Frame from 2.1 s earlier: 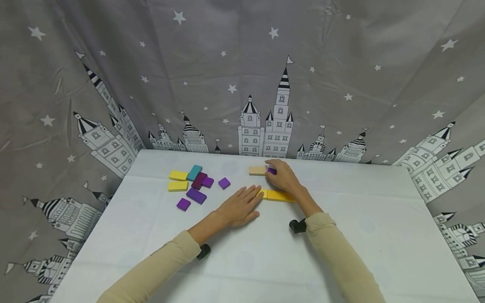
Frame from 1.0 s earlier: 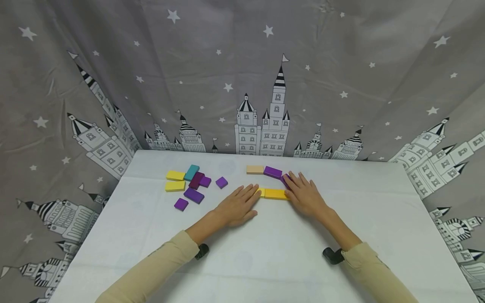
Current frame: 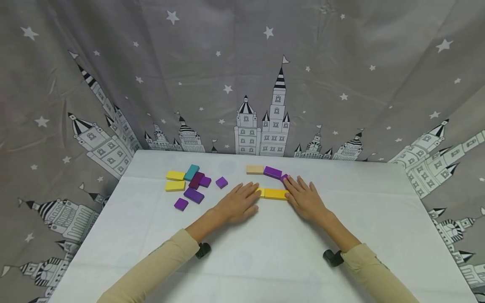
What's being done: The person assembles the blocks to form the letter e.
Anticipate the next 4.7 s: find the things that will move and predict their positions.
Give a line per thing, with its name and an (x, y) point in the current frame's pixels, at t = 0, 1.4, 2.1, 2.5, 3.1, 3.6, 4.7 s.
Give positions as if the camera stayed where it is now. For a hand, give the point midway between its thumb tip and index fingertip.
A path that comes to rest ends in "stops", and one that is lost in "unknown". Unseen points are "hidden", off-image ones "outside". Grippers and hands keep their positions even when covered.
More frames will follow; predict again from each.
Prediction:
maroon rectangular block: (196, 180) (199, 178) (198, 177) (199, 174) (219, 166) (233, 166) (239, 171)
left hand: (250, 198) (192, 177) (188, 177) (189, 173) (210, 167) (223, 167) (228, 171)

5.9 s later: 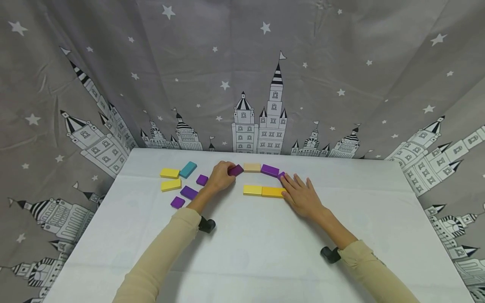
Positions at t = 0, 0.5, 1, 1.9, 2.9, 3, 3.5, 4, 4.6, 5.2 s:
teal rectangular block: (188, 169) (188, 169) (188, 169) hidden (201, 166) (205, 167) (217, 177) (221, 181) stops
left hand: (225, 171) (225, 172) (219, 173) (192, 167) (192, 165) (196, 166) (209, 175) (213, 179) stops

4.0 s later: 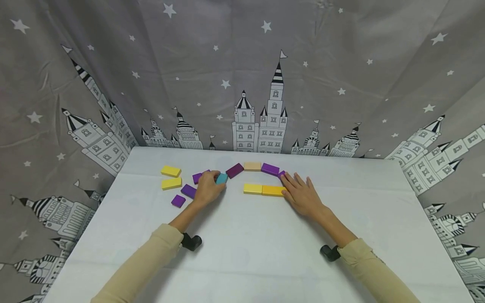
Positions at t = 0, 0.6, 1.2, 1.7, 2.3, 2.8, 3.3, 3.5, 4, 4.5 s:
teal rectangular block: (221, 179) (223, 181) (223, 182) (224, 182) (225, 182) (226, 182) (230, 183) stops
left hand: (214, 178) (216, 179) (216, 179) (217, 180) (218, 180) (218, 180) (221, 180) (222, 180) (216, 178) (195, 172)

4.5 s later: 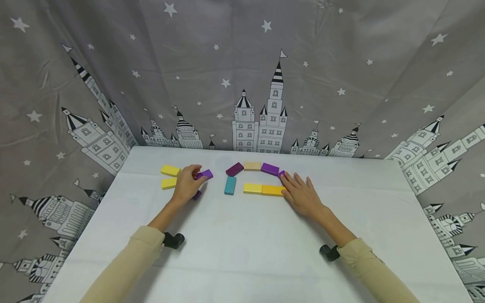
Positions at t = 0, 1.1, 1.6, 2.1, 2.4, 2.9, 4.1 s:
small purple square block: (199, 176) (197, 177) (196, 173) (216, 176) (228, 181) (238, 184) (239, 187)
left hand: (195, 172) (190, 176) (190, 172) (209, 176) (221, 181) (231, 183) (233, 186)

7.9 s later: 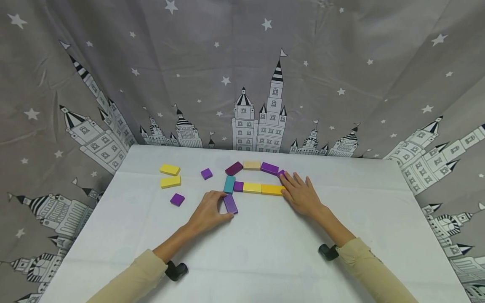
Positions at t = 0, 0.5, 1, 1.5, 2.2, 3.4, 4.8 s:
yellow rectangular block: (171, 182) (171, 182) (171, 182) (171, 182) (171, 182) (171, 181) (201, 183)
left hand: (221, 204) (222, 204) (223, 203) (222, 203) (221, 202) (161, 180) (192, 184)

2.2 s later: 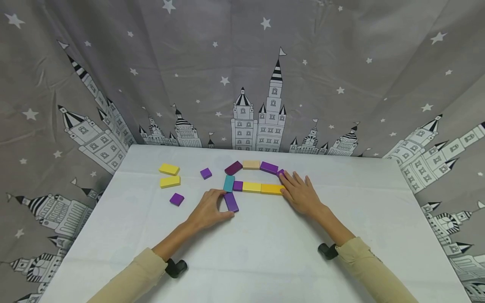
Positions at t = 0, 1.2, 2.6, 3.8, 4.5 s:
yellow rectangular block: (170, 181) (170, 181) (201, 183) (244, 219) (247, 221)
left hand: (220, 202) (160, 180) (192, 184) (235, 217) (239, 220)

